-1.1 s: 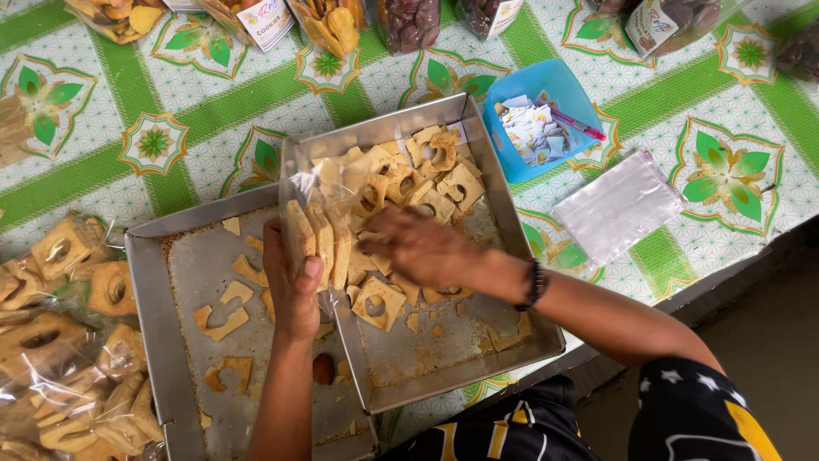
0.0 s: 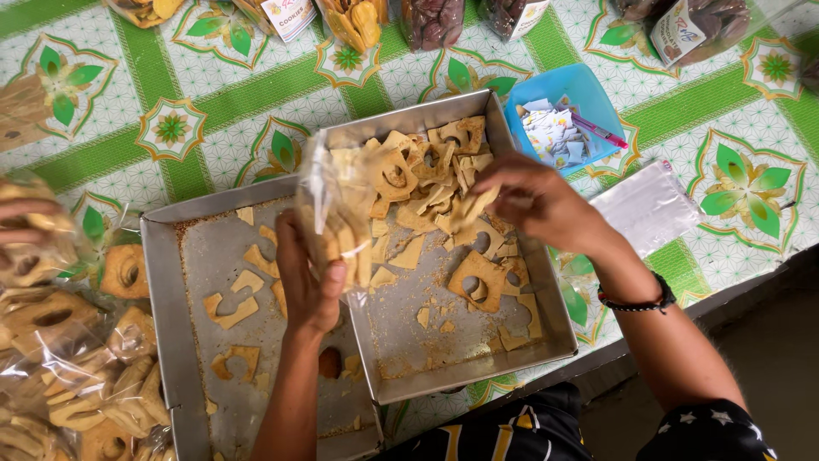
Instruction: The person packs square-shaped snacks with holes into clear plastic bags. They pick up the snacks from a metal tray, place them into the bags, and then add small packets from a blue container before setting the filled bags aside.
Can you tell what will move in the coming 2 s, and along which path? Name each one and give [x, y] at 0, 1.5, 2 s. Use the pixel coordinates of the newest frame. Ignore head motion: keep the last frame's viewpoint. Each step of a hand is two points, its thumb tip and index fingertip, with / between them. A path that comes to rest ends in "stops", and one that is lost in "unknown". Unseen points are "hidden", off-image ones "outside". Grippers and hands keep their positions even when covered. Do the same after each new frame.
clear plastic bag of square snacks: [337, 228] [389, 230] [392, 234]
square snack with a hole: [476, 205] [481, 163] [478, 203]
left hand: [340, 264]/[319, 222] [405, 262]/[366, 206] [409, 268]/[370, 210]
right hand: [489, 214]/[470, 197] [496, 183]/[517, 140] [498, 204]/[495, 163]

